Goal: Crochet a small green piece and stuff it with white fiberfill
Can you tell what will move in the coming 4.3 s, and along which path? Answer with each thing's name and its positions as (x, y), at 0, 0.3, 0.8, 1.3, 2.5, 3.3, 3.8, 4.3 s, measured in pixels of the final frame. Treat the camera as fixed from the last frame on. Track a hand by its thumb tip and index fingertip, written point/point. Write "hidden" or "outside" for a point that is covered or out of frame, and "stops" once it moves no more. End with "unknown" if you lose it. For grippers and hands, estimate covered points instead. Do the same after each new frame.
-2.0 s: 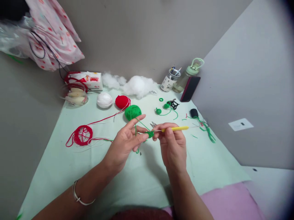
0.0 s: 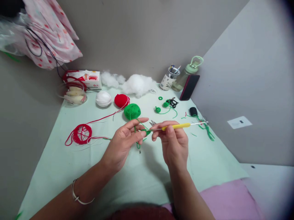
yellow-handled crochet hook: (178, 126) (174, 153) (174, 138) (172, 133) (161, 161) (179, 140) (175, 127) (180, 138)
left hand: (149, 130)/(148, 119) (146, 131)/(144, 117) (149, 131)/(146, 116) (149, 130)/(149, 119) (147, 132)/(145, 116) (144, 126)/(146, 120) (145, 130)/(146, 120) (145, 130)/(145, 119)
right hand: (168, 125)/(160, 128) (151, 139)/(144, 134) (157, 131)/(149, 130) (159, 129)/(153, 128) (148, 140)/(139, 137) (159, 132)/(152, 129) (165, 126)/(157, 128) (161, 134)/(153, 132)

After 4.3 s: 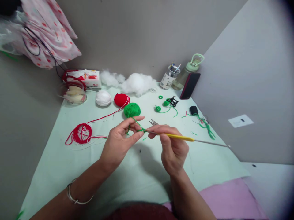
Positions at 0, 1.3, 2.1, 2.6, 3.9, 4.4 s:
yellow-handled crochet hook: (180, 137) (177, 129) (179, 130) (173, 150) (176, 133) (178, 126)
small green crochet piece: (142, 130) (140, 130) (141, 132) (140, 131) (147, 136) (145, 133)
left hand: (145, 130)/(144, 118) (143, 126)/(144, 117) (143, 132)/(146, 118) (138, 131)/(146, 121) (150, 135)/(148, 119) (147, 132)/(144, 116)
right hand: (161, 133)/(153, 132) (163, 127)/(156, 127) (164, 129)/(155, 131) (153, 139)/(145, 138) (160, 130)/(152, 128) (167, 126)/(158, 128)

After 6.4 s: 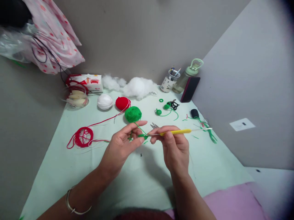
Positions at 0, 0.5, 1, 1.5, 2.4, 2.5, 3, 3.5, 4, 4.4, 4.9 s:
yellow-handled crochet hook: (178, 132) (183, 148) (180, 136) (183, 143) (179, 156) (183, 152) (172, 160) (160, 165) (179, 137) (175, 135) (183, 150)
left hand: (145, 136)/(146, 123) (144, 137)/(143, 120) (144, 131)/(144, 120) (144, 129)/(146, 122) (143, 135)/(142, 123) (143, 135)/(143, 122) (143, 131)/(140, 119) (146, 132)/(145, 123) (142, 131)/(142, 121) (143, 132)/(145, 122) (144, 133)/(142, 121)
right hand: (167, 131)/(157, 133) (161, 140)/(153, 137) (166, 132)/(159, 132) (161, 137)/(156, 132) (157, 146)/(149, 142) (161, 143)/(153, 140) (153, 145)/(145, 141) (151, 144)/(142, 140) (164, 134)/(157, 134) (163, 132)/(155, 132) (164, 142)/(154, 136)

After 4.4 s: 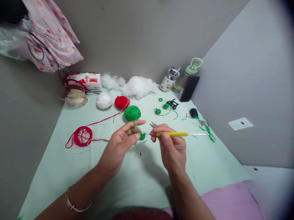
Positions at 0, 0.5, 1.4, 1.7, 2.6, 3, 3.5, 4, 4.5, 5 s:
yellow-handled crochet hook: (175, 134) (183, 149) (176, 131) (178, 154) (177, 148) (175, 133) (173, 159) (174, 142) (172, 138) (177, 133)
left hand: (142, 131)/(145, 121) (144, 132)/(141, 120) (147, 135)/(142, 118) (145, 136)/(140, 118) (145, 131)/(147, 123) (147, 136)/(147, 124) (144, 136)/(142, 121) (148, 135)/(147, 122) (147, 135)/(146, 123) (144, 135)/(145, 123)
right hand: (162, 131)/(154, 131) (163, 142)/(153, 136) (167, 129)/(156, 133) (158, 144)/(147, 140) (157, 140)/(151, 134) (162, 131)/(155, 132) (151, 145)/(142, 141) (156, 136)/(149, 135) (158, 135)/(151, 135) (164, 131)/(154, 134)

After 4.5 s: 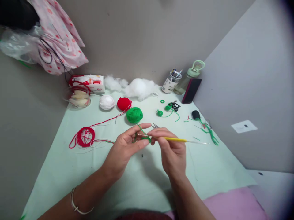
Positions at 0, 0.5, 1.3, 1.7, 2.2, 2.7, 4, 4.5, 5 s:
yellow-handled crochet hook: (175, 139) (180, 135) (176, 150) (177, 136) (178, 131) (187, 151) (178, 141) (182, 138) (159, 166)
left hand: (150, 137)/(149, 124) (146, 137)/(148, 125) (152, 138)/(149, 124) (150, 137)/(151, 125) (148, 137)/(149, 125) (147, 138)/(147, 126) (149, 136)/(148, 122) (145, 134)/(143, 120) (150, 135)/(149, 124)
right hand: (161, 136)/(154, 136) (167, 133)/(157, 135) (154, 141)/(148, 136) (164, 133)/(156, 135) (169, 128)/(160, 133) (165, 143)/(157, 141) (161, 137)/(154, 136) (169, 135)/(161, 136) (150, 145)/(143, 140)

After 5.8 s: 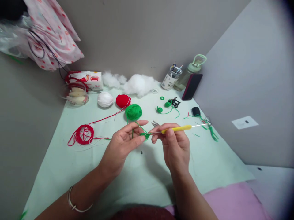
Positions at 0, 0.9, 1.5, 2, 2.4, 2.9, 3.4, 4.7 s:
yellow-handled crochet hook: (178, 129) (179, 133) (180, 141) (169, 129) (171, 148) (167, 157) (175, 132) (183, 137)
small green crochet piece: (146, 136) (143, 135) (147, 135) (143, 144) (146, 137) (146, 140) (147, 136) (144, 136)
left hand: (146, 136)/(147, 123) (145, 130)/(145, 118) (150, 134)/(149, 122) (147, 141)/(154, 127) (148, 132)/(145, 120) (147, 131)/(149, 122) (149, 135)/(148, 120) (146, 136)/(145, 119)
right hand: (168, 128)/(158, 130) (167, 130)/(160, 132) (161, 135)/(156, 134) (164, 127)/(159, 132) (150, 138)/(145, 134) (153, 138)/(148, 135) (162, 129)/(155, 130) (168, 133)/(160, 134)

